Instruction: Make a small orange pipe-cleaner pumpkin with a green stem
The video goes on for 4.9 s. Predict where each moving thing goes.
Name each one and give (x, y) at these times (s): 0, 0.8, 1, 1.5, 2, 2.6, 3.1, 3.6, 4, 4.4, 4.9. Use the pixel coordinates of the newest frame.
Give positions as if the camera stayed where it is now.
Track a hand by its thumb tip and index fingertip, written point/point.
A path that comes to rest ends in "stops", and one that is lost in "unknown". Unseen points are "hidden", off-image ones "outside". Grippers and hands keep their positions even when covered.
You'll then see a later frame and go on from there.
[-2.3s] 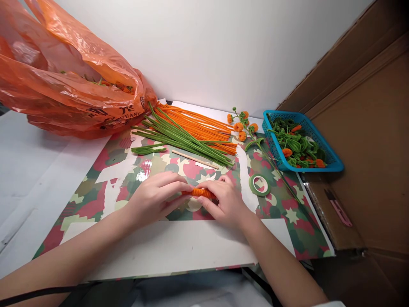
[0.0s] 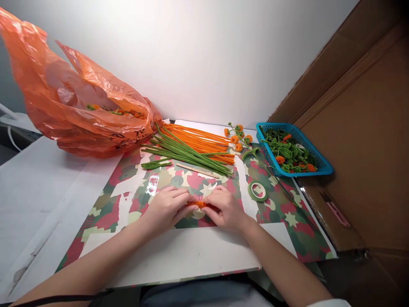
coiled orange pipe cleaner: (199, 204) (200, 193) (200, 196) (197, 185) (196, 196) (197, 196) (199, 190) (197, 199) (198, 202) stops
left hand: (196, 203)/(193, 205) (197, 197)/(196, 191) (198, 198)/(192, 201) (179, 184)/(177, 185) (192, 197)/(185, 199) (191, 196)/(185, 200) (186, 192)/(183, 192) (193, 201)/(185, 204) (195, 202)/(185, 217) (195, 209)/(191, 204) (194, 204)/(186, 213)
right hand: (203, 206)/(202, 211) (201, 193)/(204, 202) (200, 195)/(204, 204) (214, 184)/(214, 192) (202, 197)/(206, 203) (200, 197)/(205, 204) (205, 196)/(202, 192) (201, 200)/(203, 206) (203, 203)/(195, 201) (199, 206)/(194, 206) (199, 206)/(198, 205)

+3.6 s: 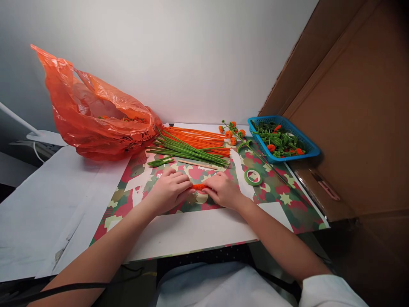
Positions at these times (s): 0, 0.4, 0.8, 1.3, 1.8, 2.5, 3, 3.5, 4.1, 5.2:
left hand: (195, 188)/(189, 192) (197, 188)/(189, 203) (197, 195)/(194, 192) (196, 190)/(190, 200) (201, 192)/(192, 204) (200, 193)/(192, 198) (195, 192)/(190, 198) (197, 192)/(192, 203) (199, 193)/(193, 201) (198, 191)/(196, 185)
right hand: (202, 188)/(205, 193) (203, 189)/(197, 190) (201, 192)/(197, 194) (201, 192)/(200, 193) (202, 193)/(200, 193) (202, 191)/(203, 200) (200, 193)/(197, 195) (201, 193)/(199, 195) (203, 195)/(204, 199) (202, 192)/(202, 197)

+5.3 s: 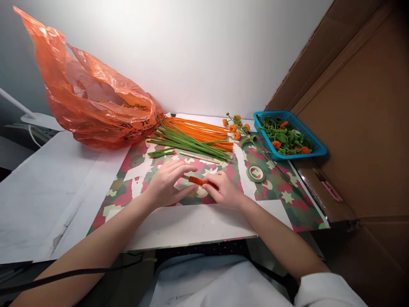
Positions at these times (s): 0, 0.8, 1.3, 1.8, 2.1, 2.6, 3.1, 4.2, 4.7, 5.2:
coiled orange pipe cleaner: (199, 181) (198, 183) (197, 186) (200, 181) (200, 185) (200, 192) (200, 192) (201, 192) (206, 195) (201, 191)
left hand: (197, 183)/(196, 174) (194, 183)/(189, 184) (191, 186)/(183, 196) (193, 180)/(197, 176) (197, 185)/(199, 181) (200, 191)/(195, 194) (198, 191)/(194, 198) stops
right hand: (203, 185)/(205, 191) (204, 188)/(207, 195) (202, 188)/(202, 191) (201, 183)/(205, 193) (202, 185)/(206, 196) (197, 193)/(202, 204) (196, 197)/(203, 204) (196, 196)/(202, 202) (197, 187)/(201, 201) (194, 195)/(206, 201)

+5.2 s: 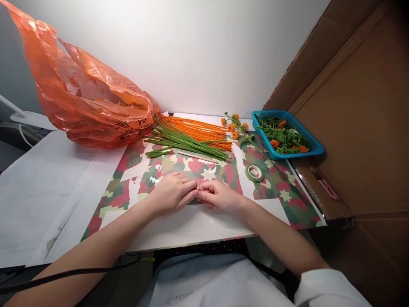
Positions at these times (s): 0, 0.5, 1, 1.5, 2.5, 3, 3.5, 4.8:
coiled orange pipe cleaner: (199, 191) (202, 196) (203, 196) (203, 197) (204, 195) (202, 193) (201, 195) (195, 179)
left hand: (197, 189)/(189, 197) (198, 186)/(183, 195) (197, 186)/(183, 196) (198, 186)/(183, 196) (196, 184)/(183, 194) (193, 182)/(180, 194) (194, 183)/(180, 194) (185, 169)/(175, 183)
right hand: (192, 195)/(204, 201) (193, 197)/(199, 204) (196, 199)/(200, 204) (197, 199)/(201, 204) (195, 195)/(200, 203) (195, 194)/(201, 199) (193, 197)/(197, 199) (205, 176)/(214, 192)

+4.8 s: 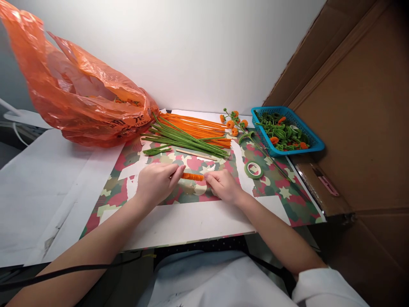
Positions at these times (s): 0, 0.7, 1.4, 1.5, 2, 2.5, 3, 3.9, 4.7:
coiled orange pipe cleaner: (194, 177) (193, 183) (197, 187) (197, 187) (201, 190) (196, 191) (198, 187) hidden (170, 172)
left hand: (183, 167)/(174, 181) (191, 183)/(183, 186) (199, 190)/(193, 189) (199, 189)/(195, 188) (199, 187)/(199, 190) (199, 188)/(195, 194) (200, 188)/(195, 197) (166, 155)/(164, 160) (179, 154)/(178, 161)
right hand: (204, 174)/(213, 190) (199, 182)/(207, 192) (198, 181)/(199, 184) (199, 180)/(200, 183) (199, 180)/(205, 184) (196, 186)/(205, 188) (205, 187)/(202, 186) (225, 159)/(224, 159) (209, 158)/(208, 156)

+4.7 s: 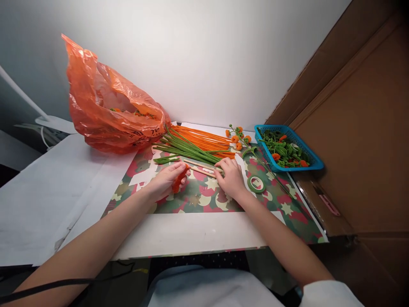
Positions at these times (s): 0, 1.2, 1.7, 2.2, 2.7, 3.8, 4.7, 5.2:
coiled orange pipe cleaner: (178, 181) (164, 169) (159, 168) (158, 168) (164, 170) (177, 171) (197, 202) (185, 176)
green pipe cleaner: hidden (197, 180) (180, 195) (179, 194) (174, 191) (188, 188) (203, 192) (199, 180)
left hand: (189, 164)/(186, 170) (159, 155)/(163, 160) (152, 155)/(156, 158) (150, 155)/(154, 158) (158, 155)/(162, 162) (172, 158)/(177, 165) (197, 196)/(202, 195) (195, 177)/(196, 170)
right hand: (214, 169)/(213, 167) (212, 188)/(217, 200) (198, 214)/(203, 225) (195, 213)/(198, 225) (181, 203)/(181, 213) (197, 197)/(194, 202) (200, 172)/(198, 179) (211, 162)/(205, 168)

